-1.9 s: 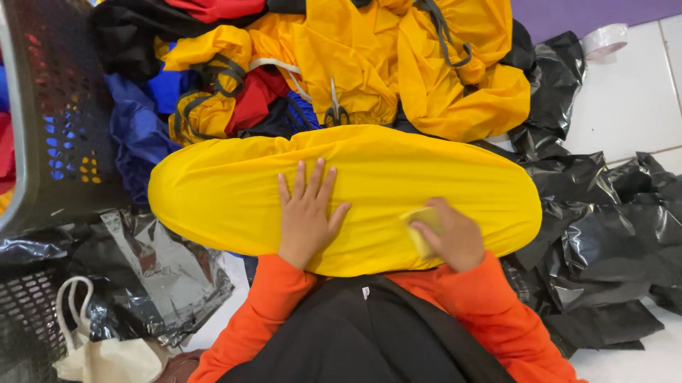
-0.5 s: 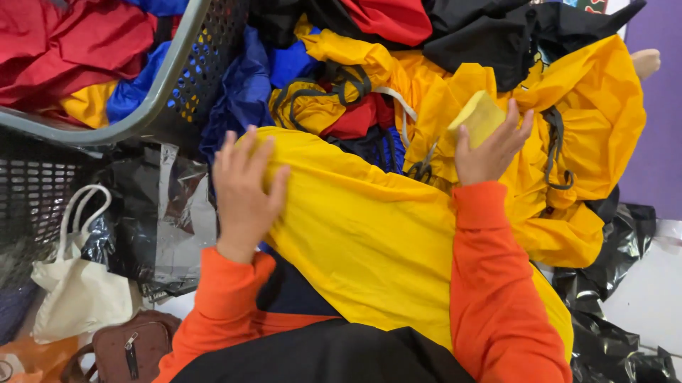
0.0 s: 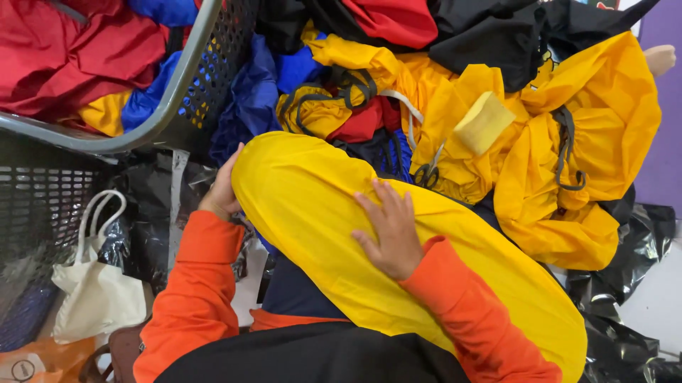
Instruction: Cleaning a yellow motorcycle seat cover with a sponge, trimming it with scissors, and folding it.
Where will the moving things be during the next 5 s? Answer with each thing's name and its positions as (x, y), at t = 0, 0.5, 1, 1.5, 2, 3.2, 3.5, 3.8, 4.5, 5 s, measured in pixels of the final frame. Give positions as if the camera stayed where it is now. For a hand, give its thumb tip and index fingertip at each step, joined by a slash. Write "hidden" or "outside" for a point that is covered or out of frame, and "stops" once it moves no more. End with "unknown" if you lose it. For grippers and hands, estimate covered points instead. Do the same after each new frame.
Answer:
yellow motorcycle seat cover: (400, 250) (394, 251) (398, 256) (409, 261) (436, 277) (456, 306) (462, 308) (479, 316) (531, 337) (544, 342)
left hand: (239, 148)/(261, 154) (239, 138)/(236, 144) (242, 134)/(236, 134) (253, 121)/(250, 122) (361, 127)/(352, 131) (388, 274)/(389, 266) (415, 276)/(410, 274) (431, 287)/(432, 287) (457, 339)/(461, 333) (474, 345)/(503, 339)
right hand: (353, 231)/(355, 195) (311, 280)/(307, 235) (310, 284)/(302, 242) (310, 283)/(297, 246) (322, 276)/(311, 238) (498, 334)/(519, 310) (515, 329)/(518, 329) (493, 344)/(510, 324) outside outside

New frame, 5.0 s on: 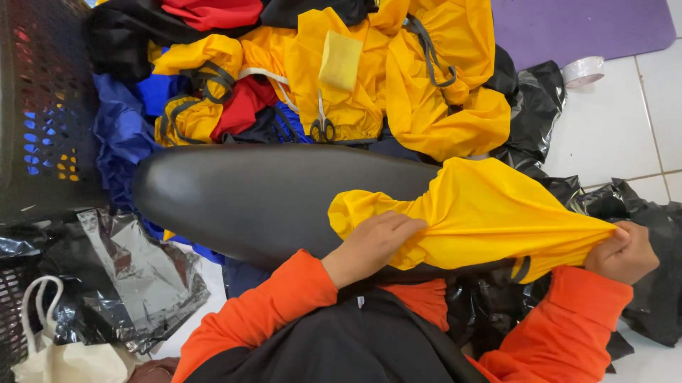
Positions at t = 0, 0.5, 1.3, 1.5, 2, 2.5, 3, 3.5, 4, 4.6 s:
yellow motorcycle seat cover: (474, 218) (462, 280) (322, 173) (332, 181) (327, 183) (334, 148) (320, 193) (317, 194) (315, 201) (322, 202)
left hand: (406, 242)/(424, 225) (306, 229)/(323, 210) (244, 200)/(251, 189) (190, 207)/(182, 224) (130, 217)/(119, 141) (125, 204)/(141, 177) (224, 231)/(219, 210) (199, 214)/(206, 203) (206, 221)/(207, 210) (205, 232)/(208, 205)
right hand: (629, 227)/(617, 229) (658, 255)/(663, 228) (456, 211)/(442, 214) (502, 211)/(495, 209) (530, 200)/(523, 185) (547, 204)/(544, 196) (415, 223)/(411, 217) (427, 211)/(424, 210) (415, 233)/(417, 228) (427, 245)/(424, 235)

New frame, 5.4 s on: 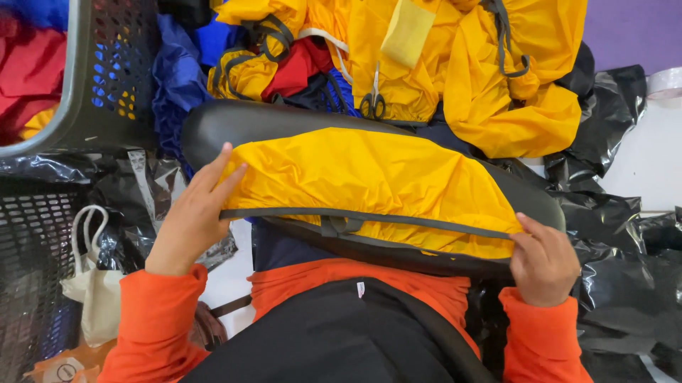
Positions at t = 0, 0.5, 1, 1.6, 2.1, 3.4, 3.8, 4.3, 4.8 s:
left hand: (225, 213)/(243, 163) (245, 223)/(228, 169) (403, 222)/(405, 173) (396, 220)/(395, 162) (319, 189)/(302, 143) (416, 237)/(417, 187) (378, 202)/(378, 168) (336, 182)/(316, 143) (329, 171)/(306, 131)
right hand: (524, 237)/(518, 236) (493, 275)/(506, 259) (503, 193)/(508, 176) (437, 188)/(461, 153) (438, 195)/(457, 166) (439, 220)/(463, 185) (400, 196)/(417, 163) (455, 214)/(475, 185) (456, 220)/(482, 192)

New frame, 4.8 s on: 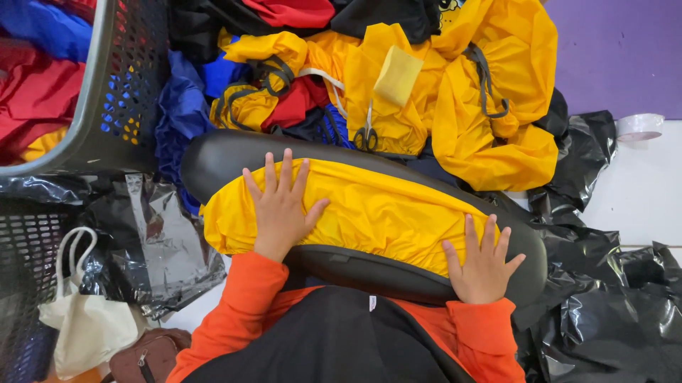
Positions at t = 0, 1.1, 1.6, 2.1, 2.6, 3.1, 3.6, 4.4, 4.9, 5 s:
yellow motorcycle seat cover: (354, 215) (357, 218) (372, 224) (363, 209) (351, 212) (346, 218) (342, 217) (354, 221) (378, 212) (382, 211)
left hand: (328, 198)/(307, 162) (436, 264)/(440, 212) (461, 291)/(477, 247) (418, 232)/(413, 201) (392, 263)/(411, 235) (407, 290)/(415, 250) (404, 280)/(405, 252) (255, 243)/(227, 210) (342, 221)/(328, 196) (363, 225)/(362, 207)
right hand: (447, 246)/(469, 219) (494, 264)/(521, 246) (477, 275)/(508, 249) (430, 245)/(439, 210) (412, 253)/(434, 213) (408, 259)/(411, 218) (403, 244)/(409, 210) (303, 271)/(305, 225) (371, 250)/(380, 209) (384, 251)/(388, 213)

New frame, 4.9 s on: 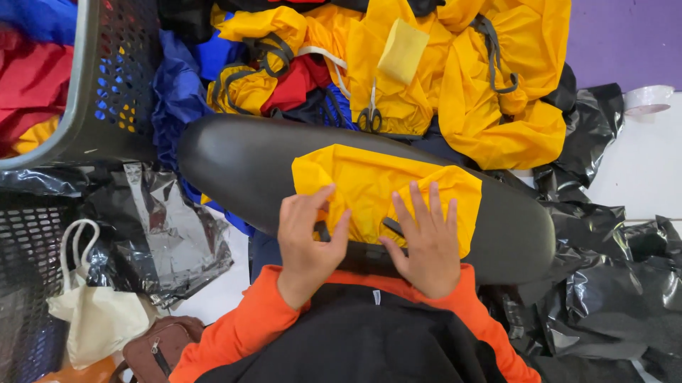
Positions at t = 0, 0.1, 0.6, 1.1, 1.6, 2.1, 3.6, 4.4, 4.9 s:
yellow motorcycle seat cover: (386, 200) (389, 199) (397, 200) (397, 206) (398, 206) (399, 202) (391, 208) (378, 223) (381, 209)
left hand: (350, 210)/(335, 185) (371, 213)/(369, 195) (402, 241)/(404, 220) (402, 248)/(407, 219) (404, 254)/(403, 227) (401, 254)/(400, 227) (377, 258)/(382, 234) (333, 233)/(321, 212) (326, 196)/(309, 167)
right hand: (378, 238)/(387, 197) (391, 239)/(395, 201) (394, 270)/(393, 239) (329, 157)/(338, 138) (340, 143)/(337, 116) (364, 192)/(360, 153) (436, 267)/(426, 255) (418, 257)/(409, 231) (433, 202)/(432, 205)

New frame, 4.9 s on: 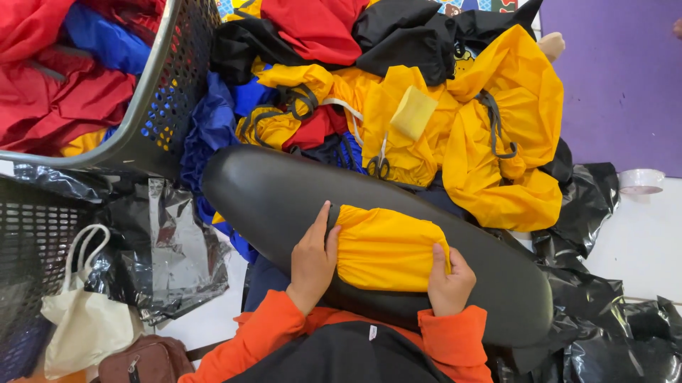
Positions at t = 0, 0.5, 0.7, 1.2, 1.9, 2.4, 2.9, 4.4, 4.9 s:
yellow sponge: (413, 113) (413, 113) (413, 113) (413, 113) (413, 113) (413, 113) (413, 113) (423, 113) (445, 159)
left hand: (338, 232)/(325, 204) (375, 250)/(371, 212) (380, 257)/(367, 211) (362, 243)/(366, 216) (361, 245)/(354, 218) (363, 265)/(369, 227) (384, 244)/(376, 223) (385, 266)/(375, 223) (382, 267)/(367, 224)
right hand: (436, 247)/(435, 251) (425, 224)/(438, 202) (468, 220)/(480, 204) (418, 243)/(424, 216) (427, 240)/(445, 217) (362, 271)/(370, 240) (378, 250)/(389, 220) (416, 127)/(442, 127) (447, 174)/(453, 155)

